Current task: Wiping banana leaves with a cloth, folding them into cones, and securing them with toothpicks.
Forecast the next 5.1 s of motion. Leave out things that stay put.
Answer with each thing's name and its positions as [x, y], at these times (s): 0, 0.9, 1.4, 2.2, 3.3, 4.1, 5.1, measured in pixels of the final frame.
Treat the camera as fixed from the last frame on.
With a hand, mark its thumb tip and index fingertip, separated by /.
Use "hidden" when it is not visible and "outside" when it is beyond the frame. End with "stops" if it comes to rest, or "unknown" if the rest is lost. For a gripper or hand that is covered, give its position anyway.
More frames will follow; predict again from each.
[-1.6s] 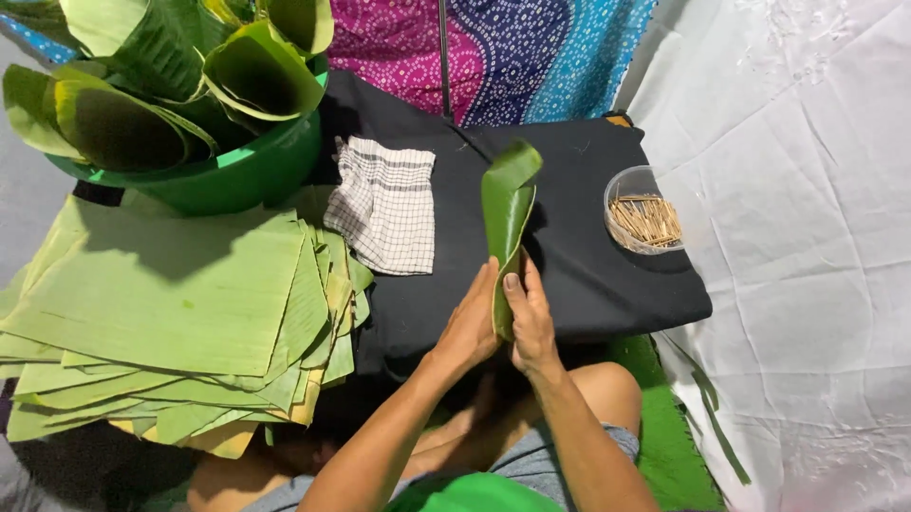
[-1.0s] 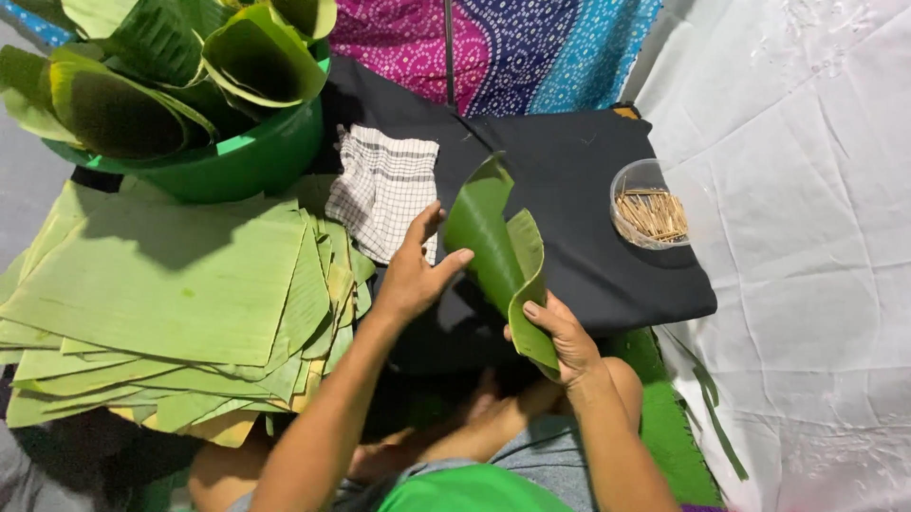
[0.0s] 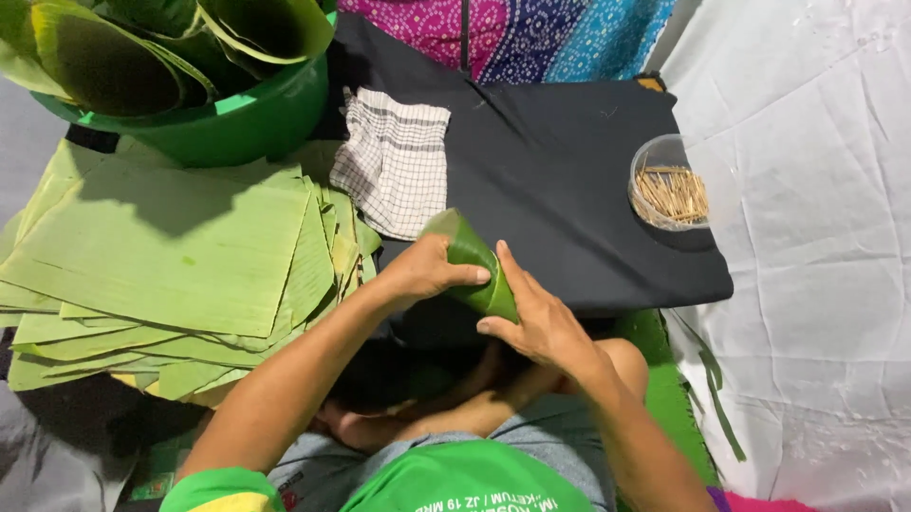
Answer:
banana leaf rolled into a cone: [477, 267] [499, 242] [502, 243] [490, 257] [500, 254] [542, 240] [571, 241]
left hand: [483, 278]/[482, 267] [486, 250]/[459, 233] [487, 245]/[467, 237] [470, 265]/[462, 254] [497, 271]/[484, 261] [542, 247]/[522, 240] [572, 249]/[551, 242]
right hand: [484, 328]/[504, 244] [513, 268]/[517, 273] [516, 263]/[520, 269] [501, 275]/[505, 284] [507, 271]/[533, 271] [599, 266]/[608, 266] [665, 192]/[658, 189]

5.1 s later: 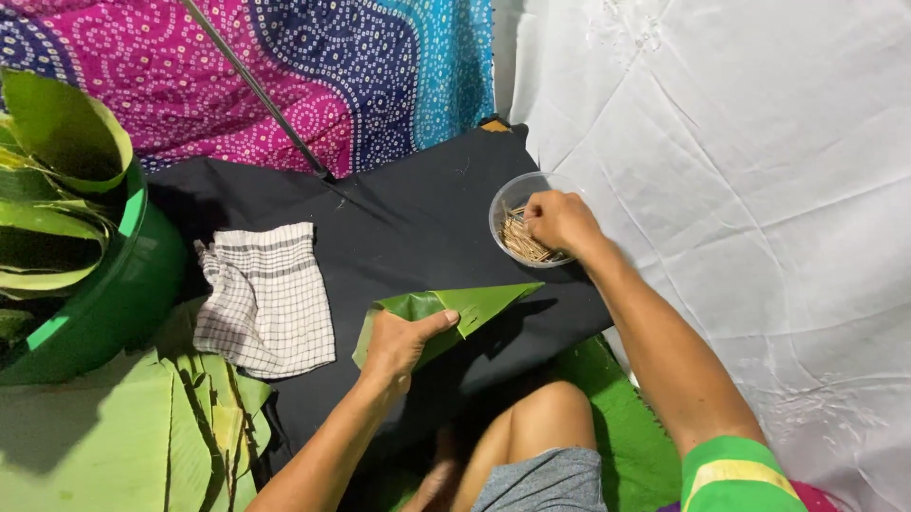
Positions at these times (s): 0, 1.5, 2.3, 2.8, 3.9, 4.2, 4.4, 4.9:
banana leaf rolled into a cone: [453, 309] [385, 336] [354, 370] [373, 361] [398, 363] [376, 372] [376, 379] [351, 362]
single wooden toothpick: hidden [412, 344] [392, 378] [393, 380] [414, 379] [406, 388] [404, 404] [381, 392]
left hand: [453, 318]/[436, 315] [390, 352]/[371, 341] [389, 386]/[368, 375] [391, 379]/[372, 366] [399, 377]/[389, 362] [388, 382]/[375, 366] [374, 375]/[378, 362] [302, 337]/[275, 310]
right hand: [533, 225]/[528, 222] [422, 353]/[418, 342] [405, 384]/[400, 377] [404, 377]/[398, 376] [418, 381]/[421, 371] [409, 383]/[427, 350] [429, 411]/[412, 366] [430, 399]/[424, 363]

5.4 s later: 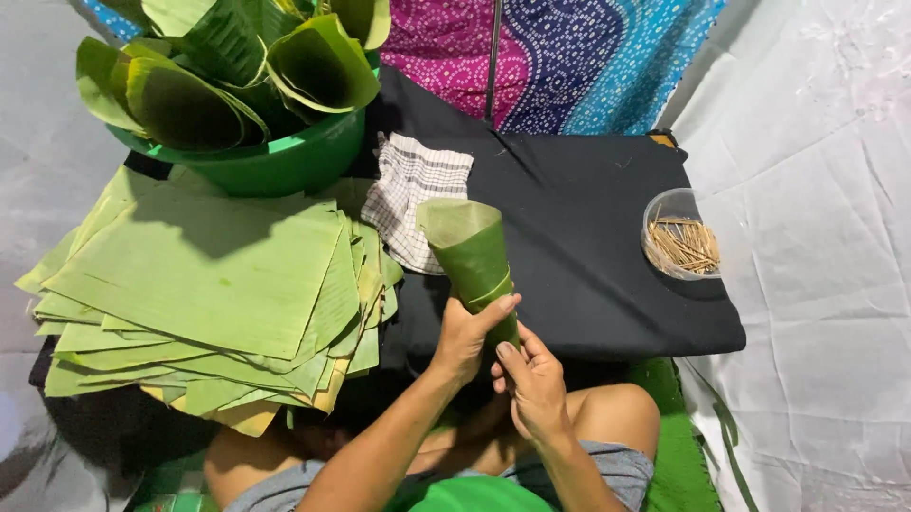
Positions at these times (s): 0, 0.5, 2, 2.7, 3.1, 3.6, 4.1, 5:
banana leaf rolled into a cone: [477, 267] [469, 281] [495, 308] [509, 294] [524, 350] [511, 347] [453, 305] [481, 334]
left hand: [509, 303]/[505, 294] [420, 226]/[406, 200] [488, 329]/[476, 289] [493, 358]/[487, 294] [484, 347]/[499, 324] [479, 353]/[491, 316] [466, 353]/[459, 302] [449, 302]/[503, 330]
right hand: [503, 350]/[503, 321] [500, 366]/[498, 338] [505, 336]/[514, 307] [509, 352]/[527, 310] [524, 350]/[534, 313] [518, 363]/[532, 317] [490, 346]/[507, 311] [522, 286]/[561, 231]

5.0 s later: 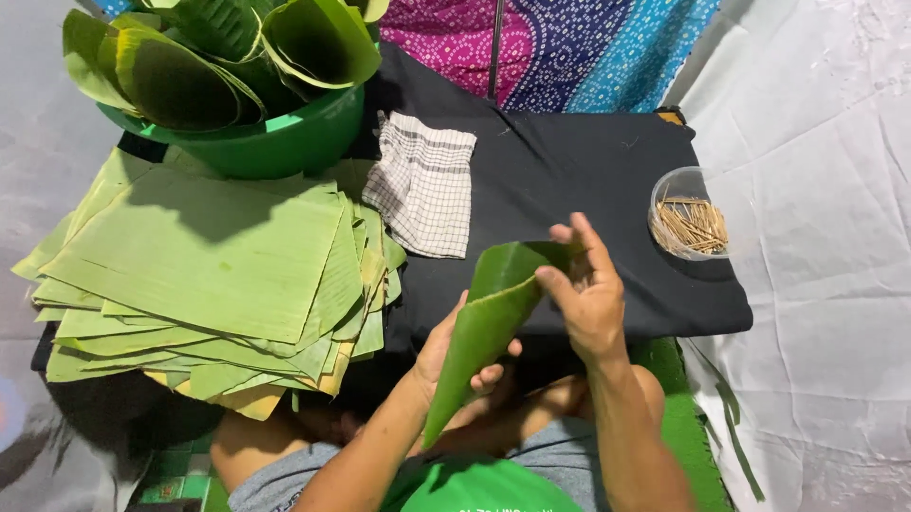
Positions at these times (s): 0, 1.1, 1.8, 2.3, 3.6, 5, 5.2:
banana leaf rolled into a cone: [488, 320] [501, 287] [481, 334] [461, 329] [396, 167] [338, 23] [335, 36]
left hand: [455, 288]/[510, 316] [469, 332]/[445, 268] [460, 385]/[426, 312] [448, 377]/[409, 302] [374, 259]/[297, 156] [347, 79]/[331, 26] [298, 157]/[314, 143]
right hand: [532, 271]/[573, 215] [502, 335]/[511, 297] [508, 349]/[482, 337] [481, 348]/[501, 327] [410, 244]/[423, 190] [375, 74]/[376, 8] [387, 173]/[399, 123]

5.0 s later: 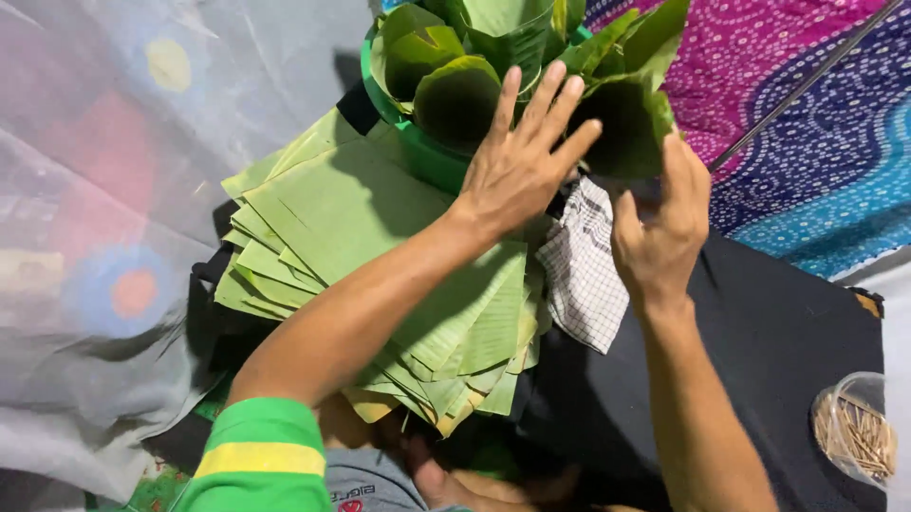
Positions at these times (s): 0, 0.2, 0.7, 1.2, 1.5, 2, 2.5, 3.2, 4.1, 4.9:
rectangular banana leaf sheet: [391, 228] [391, 228] [391, 228] [375, 273] [377, 266] [422, 294] [578, 351] [632, 383] [645, 395] [702, 425]
rounded banana leaf piece: hidden hidden hidden hidden hidden hidden [538, 427] [538, 427] [397, 266] [382, 251]
left hand: [574, 160]/[597, 117] [507, 217]/[530, 211] [356, 218]/[334, 195] [329, 199]/[308, 182] [311, 190]/[286, 172] [345, 233]/[319, 210] [451, 298]/[447, 241] [486, 306]/[477, 262] [428, 270]/[437, 237] [549, 352]/[564, 308]
right hand: [622, 178]/[667, 129] [575, 263]/[617, 227] [509, 331]/[504, 311] [463, 307]/[465, 293] [464, 310]/[471, 308] [532, 346]/[537, 332] [690, 413]/[693, 415] [744, 436]/[741, 435] [755, 452]/[752, 450] [796, 475]/[820, 482]

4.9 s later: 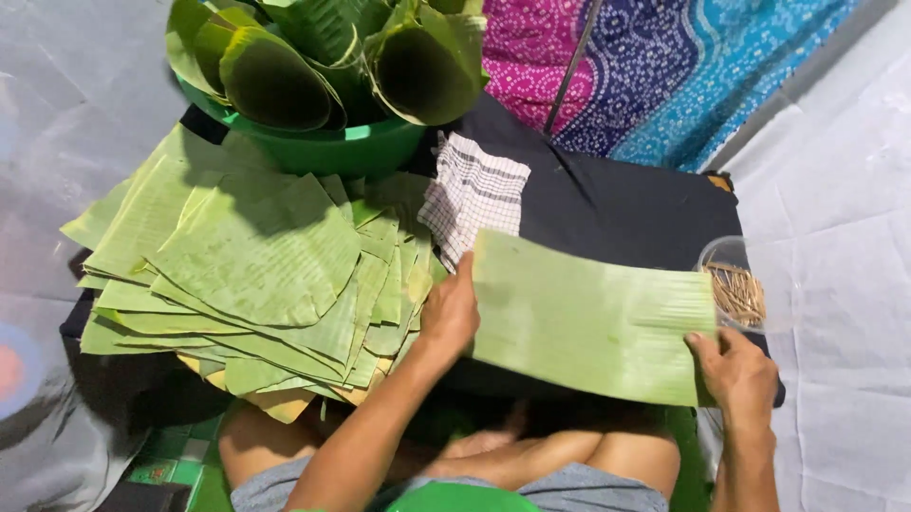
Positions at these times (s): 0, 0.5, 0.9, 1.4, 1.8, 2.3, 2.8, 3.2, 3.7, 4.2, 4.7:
rectangular banana leaf sheet: [591, 320] [571, 334] [588, 323] [573, 327] [593, 321] [571, 324] [567, 323] [575, 324] [570, 322] [567, 324] [592, 320]
white checkered cloth: [474, 193] [478, 194] [508, 156] [560, 199] [528, 300] [646, 324] [634, 321] [607, 329] [607, 329] [642, 318] [525, 304]
clear plastic toothpick container: [733, 287] [733, 287] [733, 287] [733, 287] [733, 287] [733, 287] [733, 287] [741, 287] [734, 227] stops
left hand: [464, 300]/[468, 255] [448, 349]/[455, 336] [461, 341]/[476, 321] [471, 320]/[476, 299] [466, 323]/[470, 298] [463, 318]/[467, 295] [466, 323]/[472, 300] [471, 328]/[474, 308] [472, 329]/[475, 310] [465, 327]/[468, 308] [465, 322]/[470, 300]
right hand: [694, 338]/[715, 337] [449, 261]/[464, 227] [535, 164]/[533, 158] [583, 260]/[577, 242] [476, 292]/[478, 267] [601, 305]/[610, 277] [581, 305]/[585, 276] [717, 335]/[729, 321] [711, 259]/[713, 252] [595, 328]/[605, 285] [480, 302]/[485, 273]

